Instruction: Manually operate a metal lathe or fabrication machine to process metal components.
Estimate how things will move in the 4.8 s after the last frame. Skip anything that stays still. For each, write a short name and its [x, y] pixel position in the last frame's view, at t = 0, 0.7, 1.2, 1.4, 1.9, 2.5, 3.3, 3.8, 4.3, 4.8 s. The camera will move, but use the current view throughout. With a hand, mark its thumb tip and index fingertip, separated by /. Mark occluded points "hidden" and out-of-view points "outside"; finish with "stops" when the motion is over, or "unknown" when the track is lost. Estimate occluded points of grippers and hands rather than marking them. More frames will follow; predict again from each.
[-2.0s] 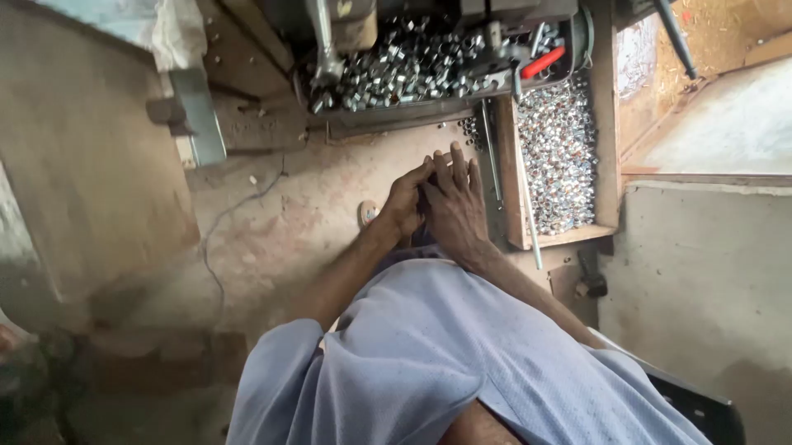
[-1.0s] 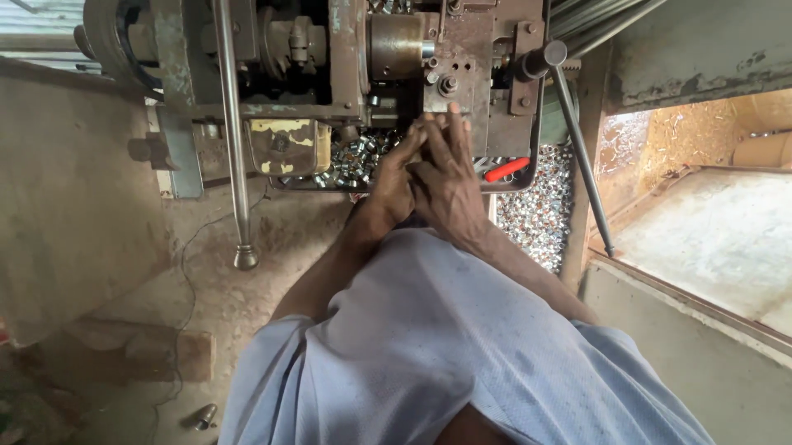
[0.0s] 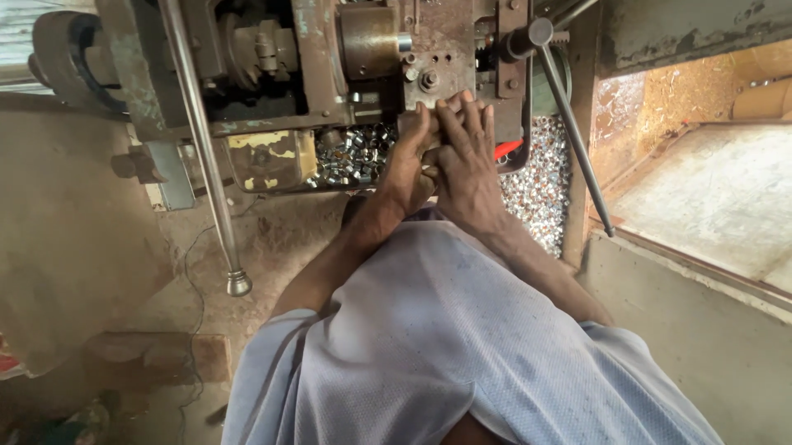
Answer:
left hand: [418, 105]/[462, 96] [332, 272]/[332, 280] [329, 268]/[317, 265] [328, 276]/[316, 274] [323, 269]/[314, 265] [336, 273]/[329, 263] [327, 298]/[323, 286] [314, 288]/[311, 280] [446, 190]/[439, 170] [555, 142]/[607, 187]
right hand: [429, 167]/[435, 162] [471, 169]/[460, 168] outside outside outside outside [655, 308]/[594, 273] [669, 168]/[672, 167] [555, 172]/[581, 160] [435, 243]/[436, 186]

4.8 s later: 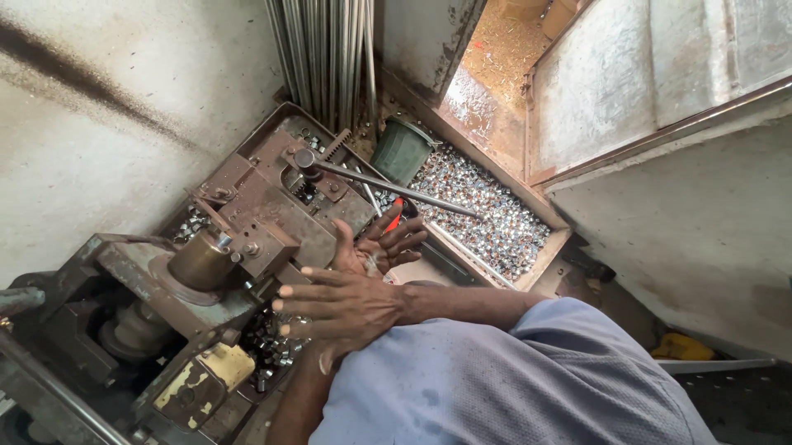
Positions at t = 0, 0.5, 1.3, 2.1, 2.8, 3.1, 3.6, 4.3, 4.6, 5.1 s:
long steel lever with knob: [59, 389] [59, 389] [59, 389] [59, 389] [59, 389] [59, 389] [59, 389] [59, 389] outside outside
small round metal handwheel: [338, 299] [338, 299] [338, 299] [338, 299] [338, 299] [338, 299] [338, 299] [338, 299] [372, 289] [369, 288]
left hand: [334, 219]/[400, 207] [290, 238]/[353, 201] [272, 253]/[322, 207] [246, 297]/[276, 228] [259, 391]/[297, 349] outside/[318, 399] outside/[273, 441] outside outside outside
right hand: [327, 358]/[286, 323] [374, 193]/[383, 126] [319, 269]/[291, 197] [251, 296]/[243, 236] [372, 270]/[366, 245] [413, 268]/[414, 254] [413, 265]/[412, 256] [385, 281]/[387, 278] [391, 283]/[388, 279] [372, 293]/[374, 275]

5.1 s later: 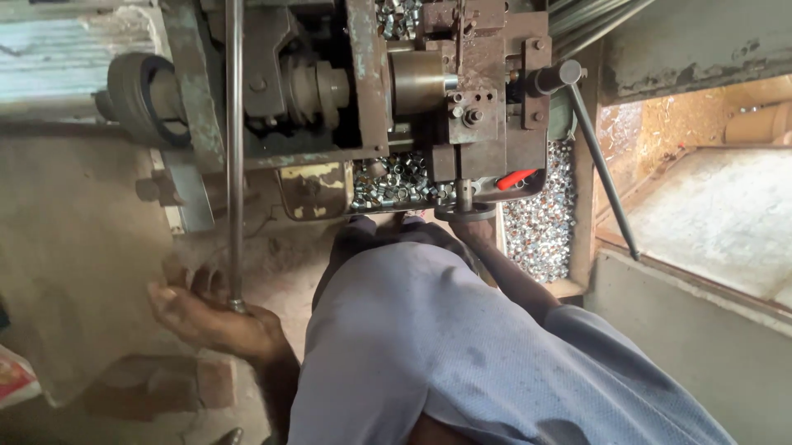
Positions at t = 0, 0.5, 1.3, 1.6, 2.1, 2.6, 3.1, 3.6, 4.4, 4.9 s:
long steel lever with knob: [235, 142] [204, 129] [177, 148] [183, 149] [177, 141] [183, 141] [175, 138] [184, 135] [186, 137] [186, 141]
small round metal handwheel: [464, 211] [463, 197] [458, 212] [464, 210] [464, 195] [466, 193] [461, 187] [465, 205] [467, 176] [467, 187]
left hand: [164, 292]/[154, 275] [183, 287]/[138, 279] [119, 313]/[77, 314] [110, 302]/[66, 314] [114, 284]/[66, 298] [92, 301]/[65, 294] [102, 295]/[66, 298] [126, 275]/[83, 293] [130, 280]/[86, 294] [137, 277]/[76, 298]
right hand: [438, 211]/[450, 199] [445, 199]/[456, 186] [431, 229]/[432, 226] [436, 231]/[433, 226] [460, 234]/[456, 239] [434, 233]/[435, 237] [469, 225]/[468, 237] [451, 230]/[446, 222] [500, 203]/[470, 216] [516, 206]/[484, 225]

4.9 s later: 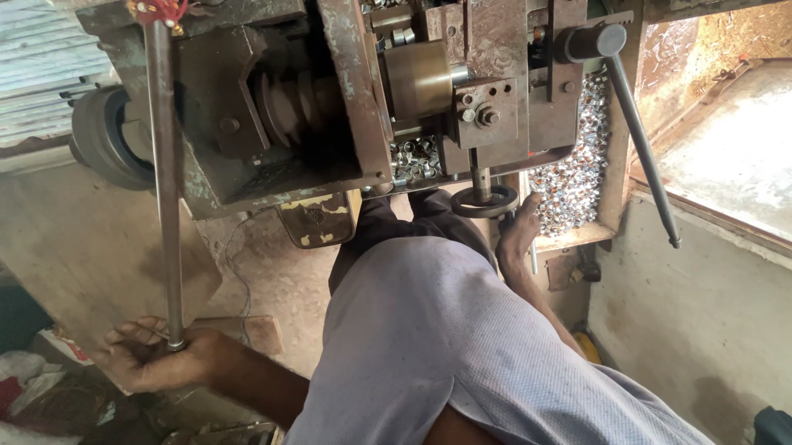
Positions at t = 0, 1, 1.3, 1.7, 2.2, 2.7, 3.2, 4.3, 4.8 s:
long steel lever with knob: [167, 183] [166, 180] [166, 182] [166, 182] [170, 183] [185, 179] [167, 185] [171, 178] [170, 179]
left hand: [154, 321]/[102, 351] [128, 352]/[105, 349] [143, 337]/[106, 352] [140, 345]/[113, 348] [146, 342]/[121, 343] [177, 326]/[150, 339] [98, 377]/[102, 350] [159, 332]/[122, 349] [120, 363]/[115, 342]
right hand: [542, 197]/[505, 213] [542, 184]/[516, 213] [539, 186]/[513, 216] [456, 209]/[456, 211] [460, 213]/[466, 212] [462, 207]/[459, 203] [475, 220]/[470, 220] [547, 184]/[525, 214] [545, 183]/[507, 203]

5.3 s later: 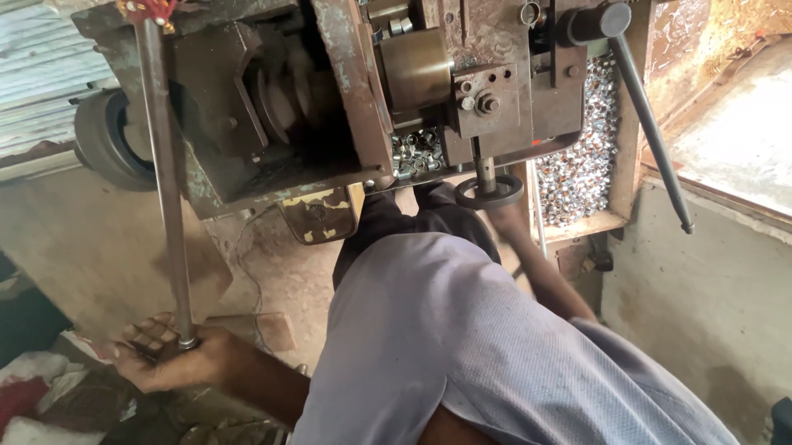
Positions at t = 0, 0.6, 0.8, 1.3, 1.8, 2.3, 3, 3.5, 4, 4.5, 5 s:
left hand: [129, 365]/[115, 344] [146, 366]/[152, 344] [130, 367]/[116, 350] [102, 367]/[121, 350] [105, 370]/[114, 347] [131, 369]/[118, 350] [115, 380]/[120, 347] [153, 361]/[157, 340] [197, 322]/[152, 345] [201, 325]/[147, 353] [200, 324]/[146, 353]
right hand: [479, 196]/[481, 195] [477, 195]/[472, 196] [453, 213]/[458, 207] [472, 207]/[469, 205] [536, 173]/[501, 191] [536, 176]/[506, 199] [460, 213]/[460, 214] [469, 191]/[462, 189] [466, 191]/[457, 188] [467, 192]/[466, 183] [471, 192]/[466, 185]

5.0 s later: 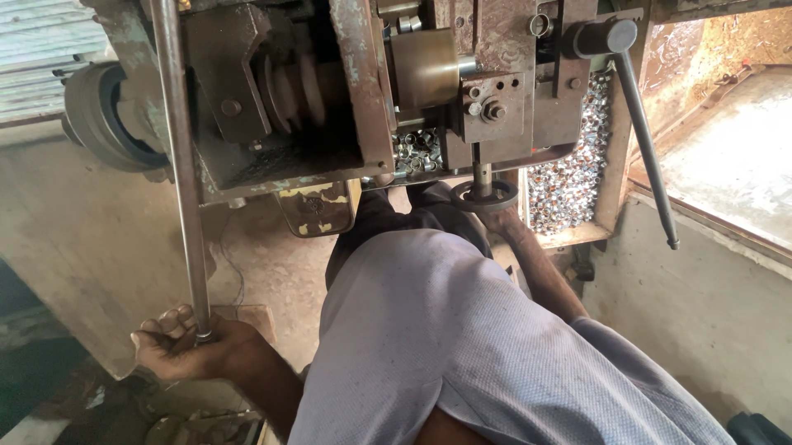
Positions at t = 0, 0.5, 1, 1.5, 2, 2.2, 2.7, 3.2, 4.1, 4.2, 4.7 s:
long steel lever with knob: [184, 166] [175, 170] [172, 172] [170, 172] [171, 169] [170, 169] [171, 164] [187, 161] [168, 164] [169, 164] [176, 163]
left hand: [198, 312]/[140, 338] [118, 351]/[115, 342] [96, 364]/[113, 340] [100, 365]/[108, 338] [98, 359]/[113, 336] [100, 361]/[112, 336] [99, 357]/[107, 326] [177, 307]/[135, 336] [95, 366]/[102, 329] [96, 364]/[103, 330] [97, 352]/[112, 324]
right hand: [470, 203]/[466, 195] [456, 217]/[449, 209] [472, 213]/[466, 203] [534, 193]/[501, 206] [543, 188]/[514, 213] [543, 185]/[507, 203] [464, 207]/[467, 203] [477, 202]/[474, 203] [501, 202]/[483, 212] [526, 193]/[497, 201] [539, 189]/[506, 208]

